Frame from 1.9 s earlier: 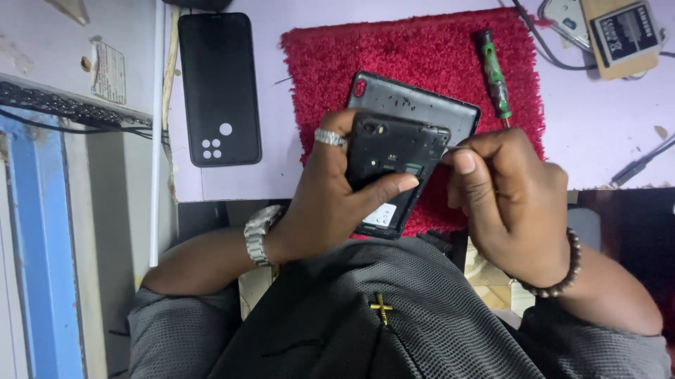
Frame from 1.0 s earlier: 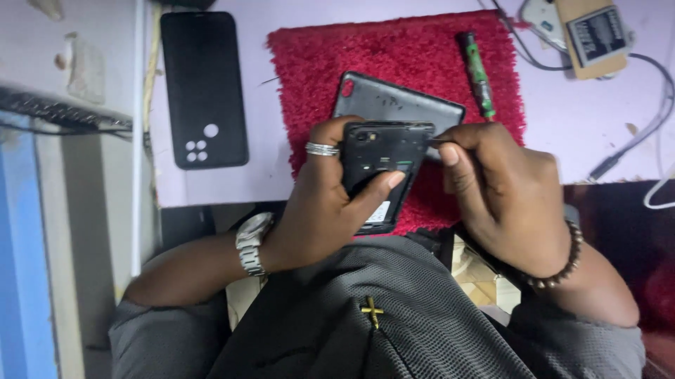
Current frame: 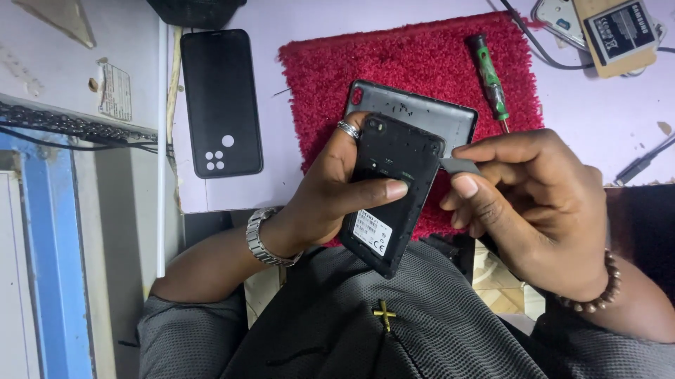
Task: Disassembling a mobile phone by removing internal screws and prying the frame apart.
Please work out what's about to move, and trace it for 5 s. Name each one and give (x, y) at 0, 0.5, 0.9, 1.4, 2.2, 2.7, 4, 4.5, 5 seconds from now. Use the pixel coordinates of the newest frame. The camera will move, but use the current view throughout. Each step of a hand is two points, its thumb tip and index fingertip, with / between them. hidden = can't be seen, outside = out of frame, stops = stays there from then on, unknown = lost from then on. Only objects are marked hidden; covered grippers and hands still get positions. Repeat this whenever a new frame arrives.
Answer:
black phone without back cover: (391, 194) (397, 190) (397, 199) (398, 172) (409, 178) (427, 205) (383, 167) (394, 183) (392, 177)
thin grey pry tool: (459, 165) (465, 162) (463, 169) (473, 162) (468, 180) (487, 203) (477, 166) (453, 180) (442, 193)
left hand: (398, 187)/(395, 115) (403, 196)/(388, 110) (407, 204)/(401, 130) (399, 193)/(379, 132) (401, 195)/(396, 159) (406, 208)/(410, 185) (394, 171)/(368, 113) (392, 179)/(388, 111) (391, 174)/(387, 109)
right hand: (462, 183)/(467, 153) (469, 176)/(465, 157) (460, 186)/(458, 172) (474, 170)/(483, 158) (500, 189)/(478, 163) (521, 182)/(488, 184) (478, 184)/(480, 160) (456, 198)/(458, 194) (449, 208)/(452, 212)

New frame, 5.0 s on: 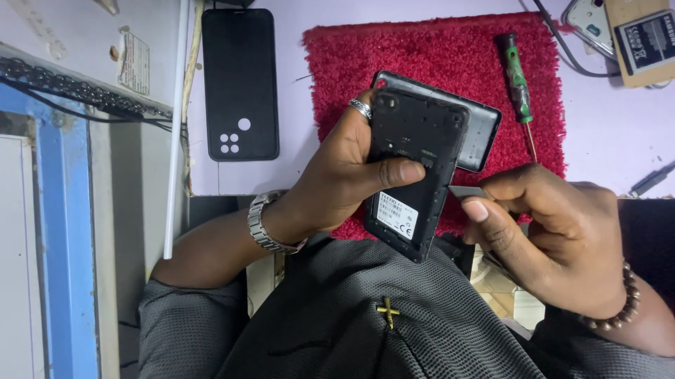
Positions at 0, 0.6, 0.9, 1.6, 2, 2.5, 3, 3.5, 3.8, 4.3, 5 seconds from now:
black phone without back cover: (416, 173) (412, 168) (409, 163) (385, 137) (377, 133) (370, 132) (369, 134) (372, 148) (366, 133) (364, 126) (359, 131)
thin grey pry tool: (466, 192) (465, 195) (460, 195) (450, 207) (446, 204) (445, 197) (444, 197) (438, 192) (433, 185) (429, 184) (430, 180)
left hand: (418, 169)/(414, 102) (418, 170)/(407, 100) (415, 164)/(397, 99) (393, 131)/(368, 76) (386, 130)/(353, 71) (378, 137)/(330, 82) (379, 141)/(325, 89) (384, 163)/(327, 122) (378, 142)/(329, 101) (371, 118)/(340, 72) (374, 132)/(330, 84)
right hand: (474, 207)/(475, 212) (471, 209)/(476, 218) (466, 210)/(471, 211) (454, 224)/(466, 227) (449, 219)/(464, 218) (447, 211)/(468, 215) (444, 211)/(468, 214) (437, 208)/(455, 209) (435, 203)/(446, 198) (435, 197)/(441, 210) (431, 191)/(440, 206)

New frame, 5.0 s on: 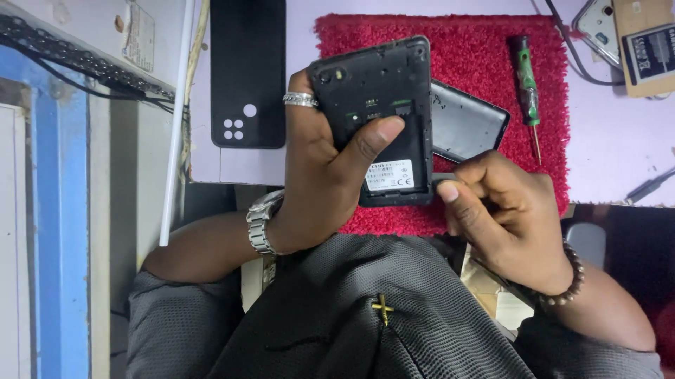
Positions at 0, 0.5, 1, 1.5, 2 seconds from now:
black phone without back cover: (380, 122) (389, 125) (402, 139) (412, 140) (412, 137)
thin grey pry tool: (444, 177) (446, 167) (452, 171) (449, 162) (446, 156)
left hand: (396, 124)/(352, 72) (404, 124)/(362, 71) (413, 134)/(385, 80) (427, 147)/(395, 85) (424, 144)/(391, 82)
right hand: (445, 187)/(452, 203) (449, 180)/(457, 188) (452, 184)/(458, 195) (439, 184)/(461, 181) (443, 167)/(452, 182)

